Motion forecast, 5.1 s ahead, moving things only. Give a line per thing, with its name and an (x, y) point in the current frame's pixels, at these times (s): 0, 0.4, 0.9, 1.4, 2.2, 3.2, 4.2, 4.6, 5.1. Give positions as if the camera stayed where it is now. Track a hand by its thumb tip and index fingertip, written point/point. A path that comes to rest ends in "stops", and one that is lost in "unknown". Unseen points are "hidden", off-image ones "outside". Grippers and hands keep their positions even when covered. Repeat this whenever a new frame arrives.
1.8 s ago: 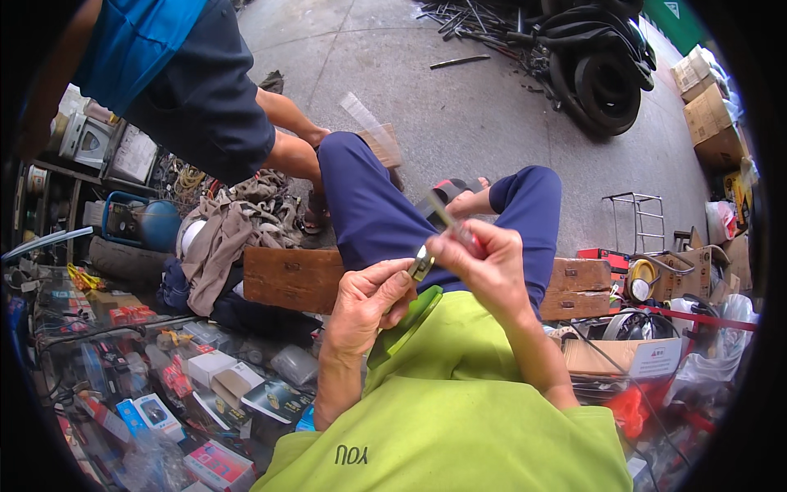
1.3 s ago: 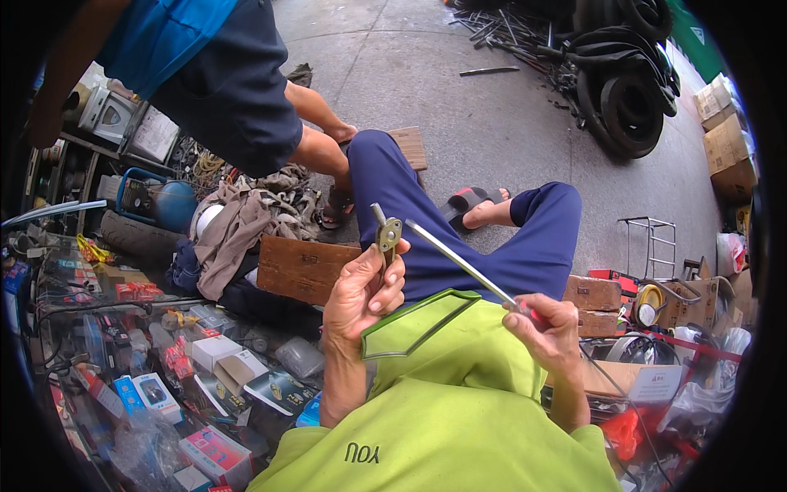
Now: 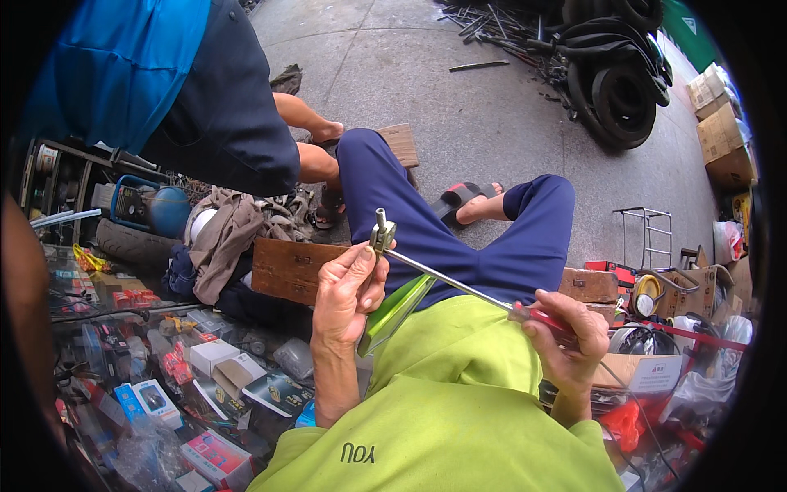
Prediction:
red-handled screwdriver: (486, 298) (487, 302) (488, 304) (486, 305) (488, 276) (504, 294) (518, 285) (519, 292) (531, 278)
green rearview mirror with metal bracket: (386, 305) (384, 305) (396, 292) (396, 292) (402, 227) (388, 308) (395, 311) (398, 302) (403, 307)
left hand: (369, 249)/(389, 244) (370, 248)/(388, 240) (388, 256)/(387, 231) (391, 256)/(386, 230) (398, 237)/(385, 230) (368, 244)/(374, 246) (368, 239)/(398, 234) (385, 249)/(396, 231) (375, 244)/(399, 223)
right hand: (522, 325)/(542, 293) (524, 317)/(525, 302) (515, 322)/(523, 305) (505, 330)/(511, 310) (521, 303)/(507, 299) (541, 310)/(554, 299) (572, 312)/(595, 286) (552, 319)/(581, 297) (594, 311)/(610, 293)

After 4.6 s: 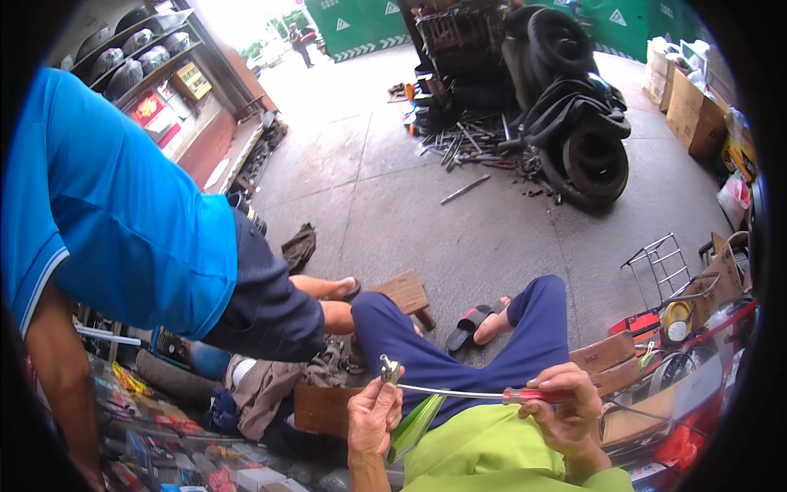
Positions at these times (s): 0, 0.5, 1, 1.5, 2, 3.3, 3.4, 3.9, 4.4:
red-handled screwdriver: (489, 396) (497, 384) (489, 393) (482, 407) (473, 408) (502, 402) (545, 382) (509, 369) (443, 414)
green rearview mirror with metal bracket: (408, 421) (411, 424) (415, 427) (405, 422) (406, 424) (413, 428) (409, 420) (422, 412) (418, 427)
left hand: (392, 385)/(400, 371) (382, 383)/(400, 365) (388, 385)/(407, 368) (394, 389)/(401, 372) (392, 388)/(398, 372) (402, 390)/(412, 373) (397, 386)/(403, 369) (421, 393)/(417, 373) (421, 395)/(418, 373)
right hand: (523, 408)/(544, 385) (551, 392)/(569, 373) (541, 404)/(562, 378) (507, 423)/(538, 400) (499, 425)/(530, 405) (564, 405)/(586, 385) (620, 373)/(622, 369) (472, 368)/(478, 327) (416, 399)/(413, 385)

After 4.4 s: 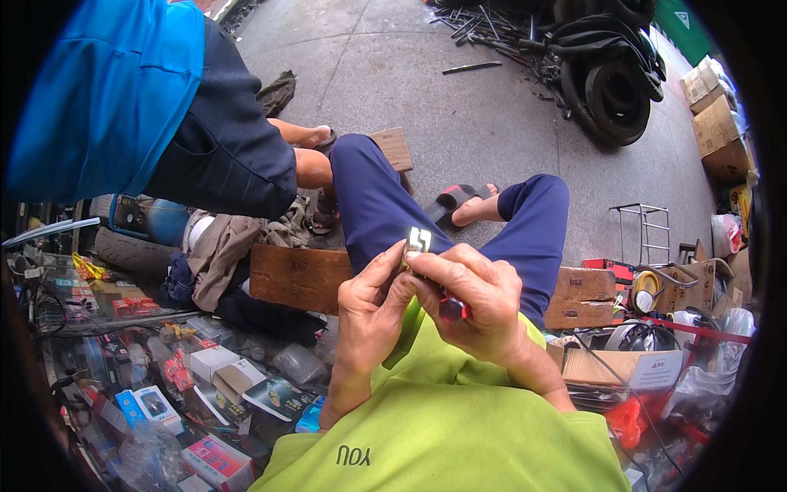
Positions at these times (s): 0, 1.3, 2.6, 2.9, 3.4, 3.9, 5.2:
red-handled screwdriver: (451, 307) (466, 293) (549, 303) (539, 308) (516, 278) (477, 282) (468, 297)
green rearview mirror with metal bracket: (408, 317) (419, 323) (428, 334) (425, 328) (402, 311) (371, 286) (372, 288)
left hand: (419, 274)/(415, 241) (424, 275)/(433, 251) (403, 254)/(446, 251) (402, 257)/(437, 251) (363, 247)/(392, 232) (365, 255)/(364, 235) (366, 261)/(361, 240)
right hand: (414, 278)/(417, 257) (425, 275)/(430, 267) (697, 369)/(673, 331) (687, 383)/(660, 336) (613, 294)/(589, 266) (541, 296)/(541, 278) (508, 314)/(502, 311)

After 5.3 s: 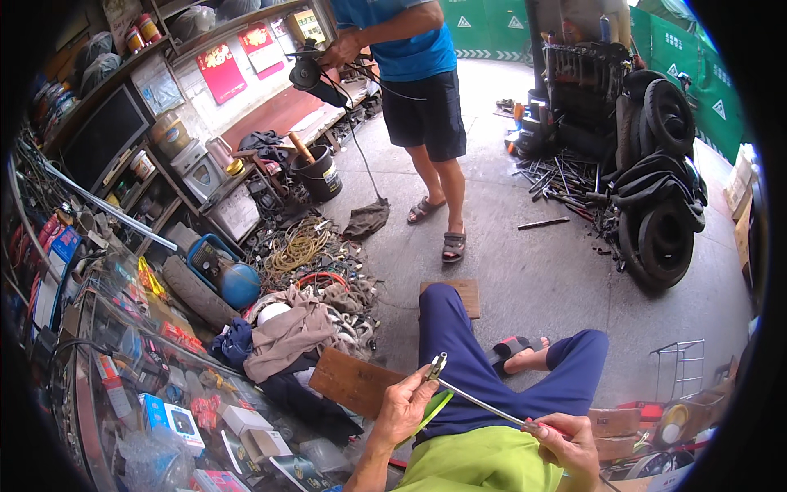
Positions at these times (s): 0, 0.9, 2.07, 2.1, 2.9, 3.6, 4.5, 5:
red-handled screwdriver: (507, 416) (511, 413) (509, 418) (506, 419) (512, 422) (524, 355) (489, 427) (489, 352)
green rearview mirror with metal bracket: (434, 405) (433, 404) (442, 405) (435, 406) (435, 411) (476, 420) (447, 409) (476, 422)
left hand: (436, 382)/(434, 366) (440, 383)/(436, 366) (445, 383)/(439, 365) (443, 382)/(437, 365) (448, 386)/(445, 364) (490, 417)/(491, 396) (453, 384)/(453, 370) (486, 413)/(488, 395)
right hand: (535, 429)/(528, 430) (533, 428)/(535, 416) (526, 438)/(526, 433) (527, 438)/(528, 430) (527, 434)/(531, 422) (539, 385)/(525, 396) (514, 439)/(512, 436) (491, 389)/(497, 387)

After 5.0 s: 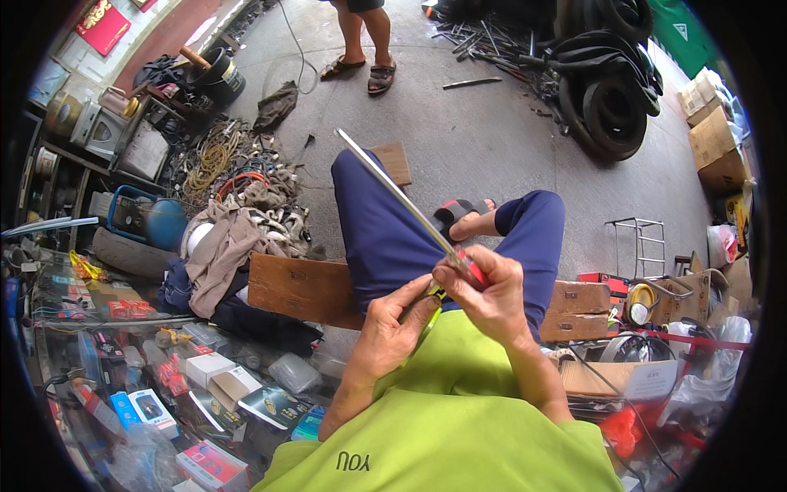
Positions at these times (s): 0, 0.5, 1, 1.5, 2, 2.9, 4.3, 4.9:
red-handled screwdriver: (424, 221) (438, 205) (430, 212) (407, 239) (388, 260) (436, 231) (418, 117) (436, 201)
green rearview mirror with metal bracket: (428, 314) (419, 308) (417, 318) (415, 324) (409, 328) (419, 308) (378, 299) (425, 370)
left hand: (437, 302)/(436, 276) (432, 294)/(430, 275) (426, 295)/(425, 278) (426, 292)/(425, 280) (422, 296)/(424, 283) (427, 297)/(426, 279) (337, 256)/(361, 239) (436, 305)/(462, 312)
right hand: (437, 271)/(445, 266) (441, 262)/(450, 256) (436, 266)/(444, 260) (426, 286)/(432, 271) (422, 303)/(428, 287) (441, 279)/(449, 271) (445, 162)/(450, 185) (451, 246)/(450, 260)

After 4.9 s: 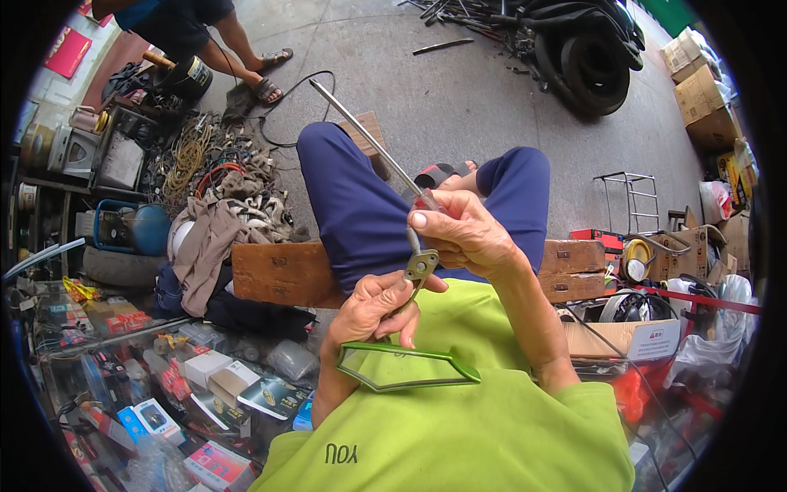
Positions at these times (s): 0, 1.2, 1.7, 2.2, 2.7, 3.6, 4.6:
red-handled screwdriver: (396, 167) (355, 253) (350, 252) (351, 242) (414, 186) (435, 280) (437, 286)
green rearview mirror with metal bracket: (406, 351) (405, 341) (404, 338) (402, 334) (388, 310) (355, 313) (344, 310)
left hand: (409, 279)/(441, 284) (410, 272)/(424, 281) (409, 266)/(423, 280) (407, 265)/(419, 279) (372, 247)/(393, 254) (331, 246)/(358, 245) (338, 250)/(346, 247)
right hand: (418, 214)/(420, 229) (407, 257)/(407, 246) (407, 253)/(409, 248) (396, 255)/(409, 248) (429, 227)/(446, 224) (461, 312)/(471, 293) (480, 314)/(488, 292)

